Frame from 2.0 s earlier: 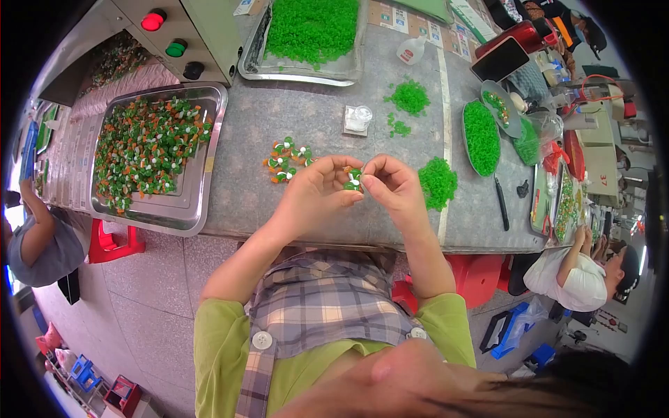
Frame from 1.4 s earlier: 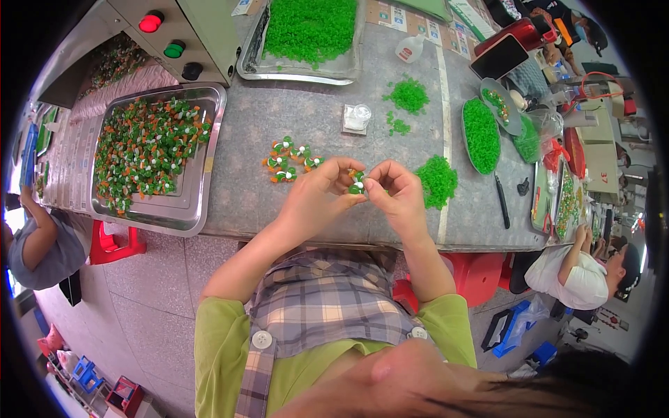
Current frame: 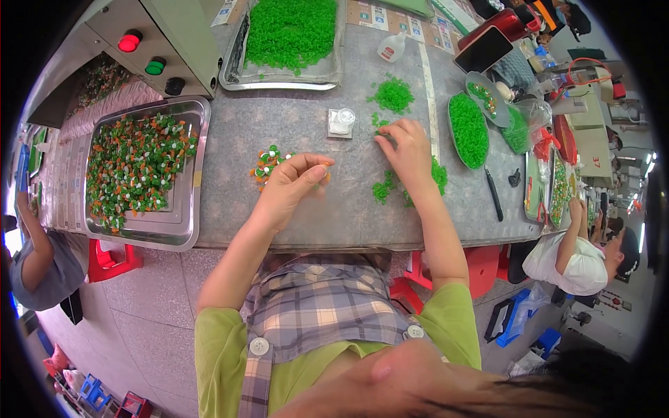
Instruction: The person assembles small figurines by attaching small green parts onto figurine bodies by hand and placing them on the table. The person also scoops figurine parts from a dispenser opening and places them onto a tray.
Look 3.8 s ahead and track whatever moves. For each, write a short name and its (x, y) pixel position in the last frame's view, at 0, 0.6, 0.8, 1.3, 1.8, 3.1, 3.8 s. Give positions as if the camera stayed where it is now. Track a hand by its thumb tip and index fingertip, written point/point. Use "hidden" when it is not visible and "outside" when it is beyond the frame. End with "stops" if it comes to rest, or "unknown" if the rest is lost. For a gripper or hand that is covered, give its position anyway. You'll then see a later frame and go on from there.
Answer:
green, white and orange figurine: (325, 178) (345, 195) (341, 189) (329, 173) (317, 158) (333, 178) (288, 159)
left hand: (322, 167)/(330, 162) (353, 184)/(356, 185) (345, 185)/(345, 182) (332, 169)/(335, 158) (316, 166)/(322, 141) (339, 191)/(334, 157) (292, 171)/(282, 140)
right hand: (384, 136)/(386, 132) (364, 182)/(361, 176) (358, 186)/(359, 174) (367, 136)/(368, 138) (360, 118)/(362, 122) (346, 179)/(349, 177) (379, 158)/(377, 150)

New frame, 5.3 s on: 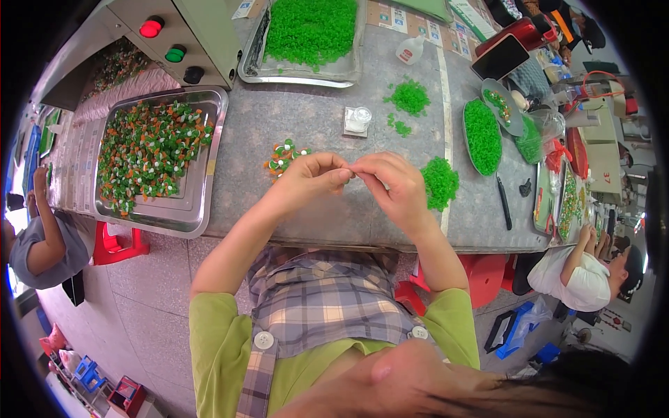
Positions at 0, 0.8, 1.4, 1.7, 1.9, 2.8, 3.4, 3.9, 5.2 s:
green, white and orange figurine: hidden (345, 177) (342, 162) (344, 166) (352, 178) (355, 185) stops
left hand: (353, 174)/(353, 177) (354, 181)/(354, 174) (338, 160)/(344, 153) (350, 170)/(353, 150) (354, 187)/(359, 158) (361, 202)/(359, 170) (360, 200)/(361, 174) (361, 207)/(365, 176) (355, 173)/(361, 176)
right hand: (363, 172)/(361, 165) (378, 120)/(381, 122) (380, 121)/(384, 121) (372, 159)/(373, 155) (382, 169)/(382, 167) (365, 184)/(367, 183) (363, 185)/(369, 186) (376, 177)/(372, 177) (366, 172)/(364, 169)

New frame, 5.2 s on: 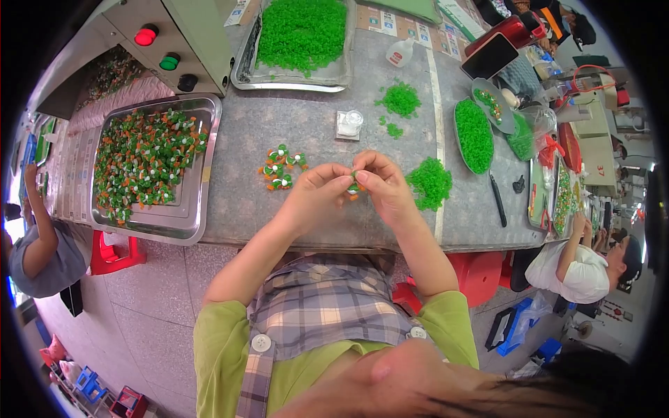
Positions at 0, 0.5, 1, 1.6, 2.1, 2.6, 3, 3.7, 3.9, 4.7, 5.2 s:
green, white and orange figurine: (353, 190) (351, 185) (328, 163) (331, 163) (343, 176) (343, 180) (344, 181) (348, 182) (348, 182) (338, 188) (174, 129)
left hand: (349, 176)/(355, 179) (346, 185)/(348, 176) (327, 168)/(332, 152) (336, 175)/(335, 144) (347, 191)/(336, 157) (354, 196)/(347, 160) (357, 197)/(349, 163) (360, 197)/(352, 162) (359, 199)/(353, 163) (326, 179)/(357, 172) (176, 135)/(164, 118)
right hand: (359, 174)/(357, 172) (367, 162)/(368, 161) (369, 119)/(370, 122) (369, 121)/(372, 123) (359, 175)/(360, 174) (357, 180)/(358, 179) (357, 180)/(359, 178) (361, 179)/(362, 179) (360, 178)/(362, 182) (355, 187)/(356, 185) (407, 169)/(408, 166)

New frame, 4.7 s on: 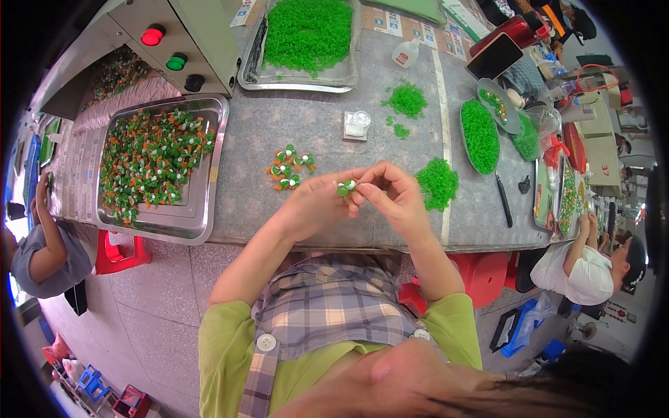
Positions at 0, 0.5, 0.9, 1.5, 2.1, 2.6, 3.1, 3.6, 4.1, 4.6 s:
green, white and orange figurine: (346, 188) (181, 128) hidden hidden hidden hidden hidden hidden hidden hidden
green, white and orange figurine: (303, 161) (303, 161) (303, 161) (291, 149) (349, 208) (346, 191) (343, 176) (353, 172) (357, 185) (359, 187)
left hand: (335, 179)/(365, 172) (183, 134)/(171, 118) (202, 132)/(191, 117) (306, 151)/(300, 141) (354, 194)/(353, 195) (353, 197)/(353, 187) (342, 179)/(346, 169) (352, 177)/(359, 155) (359, 201)/(362, 170) (362, 201)/(362, 169)
right hand: (363, 187)/(364, 185) (414, 169)/(415, 167) (404, 178)/(408, 175) (400, 172)/(398, 168) (364, 194)/(368, 186) (384, 126)/(385, 127) (378, 121)/(382, 118) (374, 164)/(373, 160) (375, 182)/(375, 178) (368, 188)/(371, 186)

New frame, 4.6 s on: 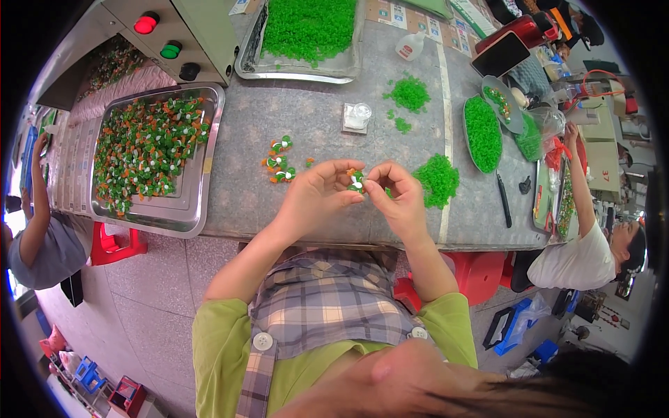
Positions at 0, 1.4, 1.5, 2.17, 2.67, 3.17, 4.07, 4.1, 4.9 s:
green, white and orange figurine: (356, 182) (361, 188) (355, 185) (348, 175) (361, 193) (358, 180) (332, 153) (331, 153) (347, 171)
left hand: (360, 197)/(361, 164) (358, 196)/(355, 158) (354, 184)/(364, 172) (344, 164)/(350, 166) (358, 179)/(362, 190) (353, 178)/(351, 175) (330, 155)/(337, 134) (330, 155)/(337, 134) (353, 187)/(349, 149)
right hand: (366, 183)/(369, 181) (372, 178)/(365, 176) (371, 177)/(363, 172) (387, 126)/(393, 124) (370, 188)/(374, 183) (367, 171)/(363, 170) (376, 112)/(377, 115) (375, 112)/(377, 115) (364, 166)/(364, 166)

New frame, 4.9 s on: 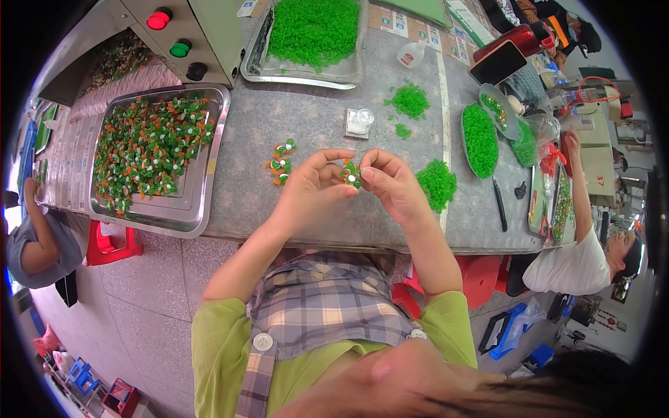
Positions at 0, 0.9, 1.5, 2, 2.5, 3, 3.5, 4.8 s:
left hand: (356, 190)/(353, 153) (360, 194)/(354, 160) (358, 196)/(353, 162) (359, 197)/(355, 162) (361, 201)/(359, 164) (351, 200)/(349, 166) (195, 161)/(177, 140) (275, 147)/(268, 139)
right hand: (367, 169)/(367, 170) (368, 174)/(368, 178) (366, 176)/(367, 179) (367, 181)/(368, 182) (367, 183)/(371, 186) (359, 184)/(363, 185) (321, 165)/(320, 153) (524, 241)/(524, 241)

